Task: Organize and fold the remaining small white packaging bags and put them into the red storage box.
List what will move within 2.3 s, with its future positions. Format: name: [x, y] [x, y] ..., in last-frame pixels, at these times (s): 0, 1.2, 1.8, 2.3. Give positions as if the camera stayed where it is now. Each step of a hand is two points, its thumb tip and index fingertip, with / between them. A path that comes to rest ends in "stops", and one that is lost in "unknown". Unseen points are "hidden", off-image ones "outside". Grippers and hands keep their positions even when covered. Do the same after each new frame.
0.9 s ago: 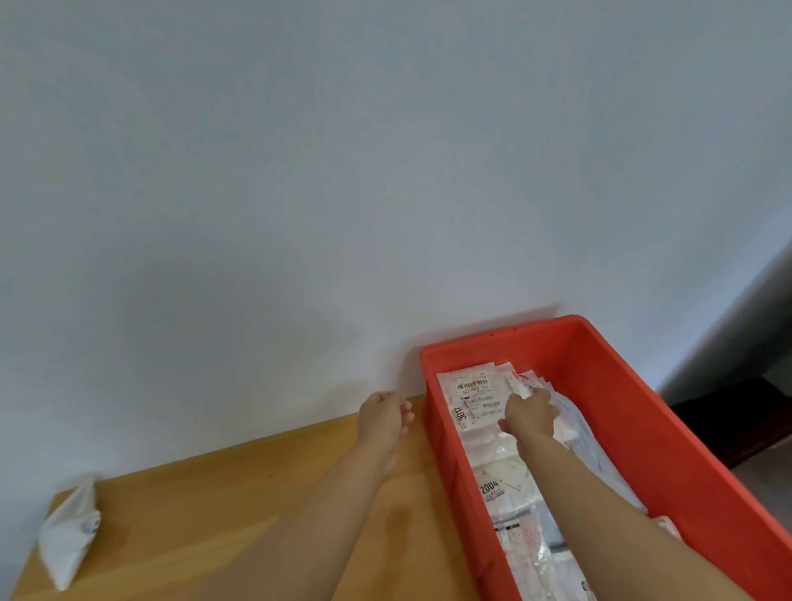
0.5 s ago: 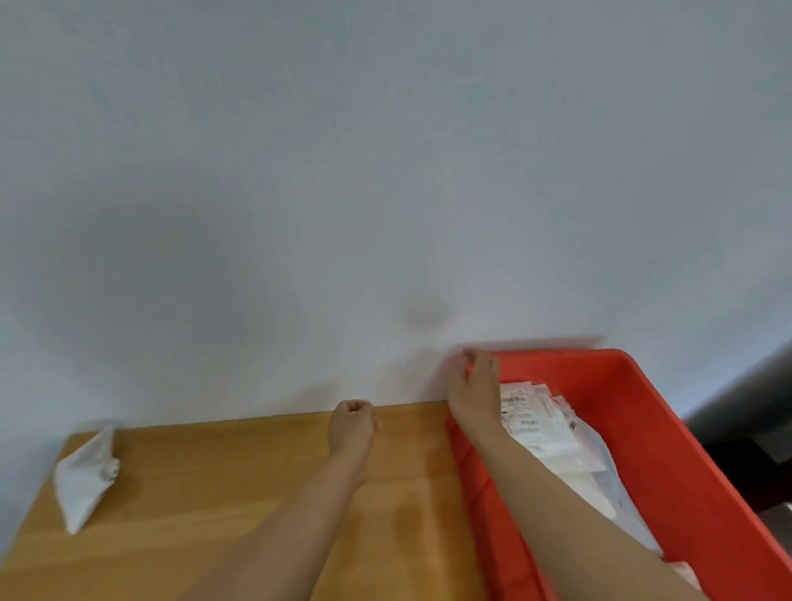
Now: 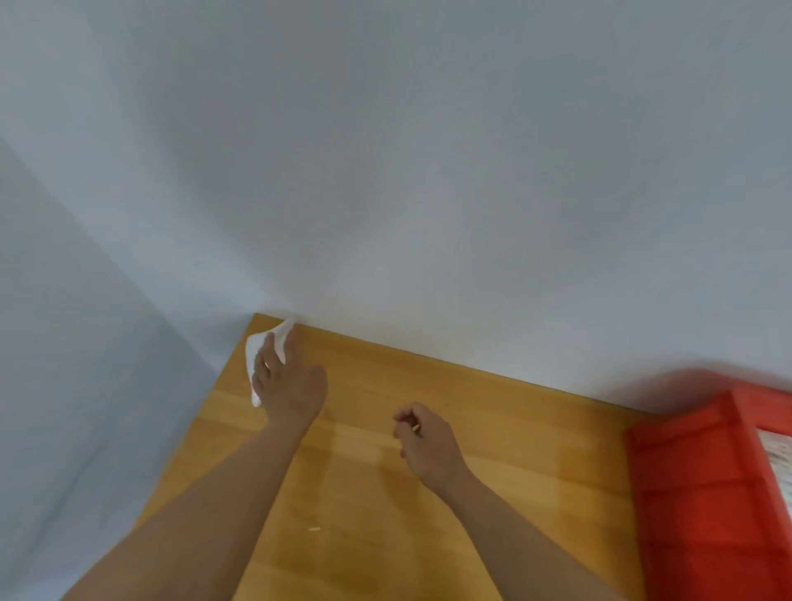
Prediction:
small white packaging bag: [267, 357] [356, 472] [367, 486] [477, 456]
left hand: [315, 369]/[289, 335] [363, 480]/[359, 449] [369, 484]/[334, 453] [445, 421]/[448, 414]
right hand: [400, 422]/[393, 426] [362, 475]/[364, 444] [372, 484]/[373, 448] [486, 455]/[499, 423]

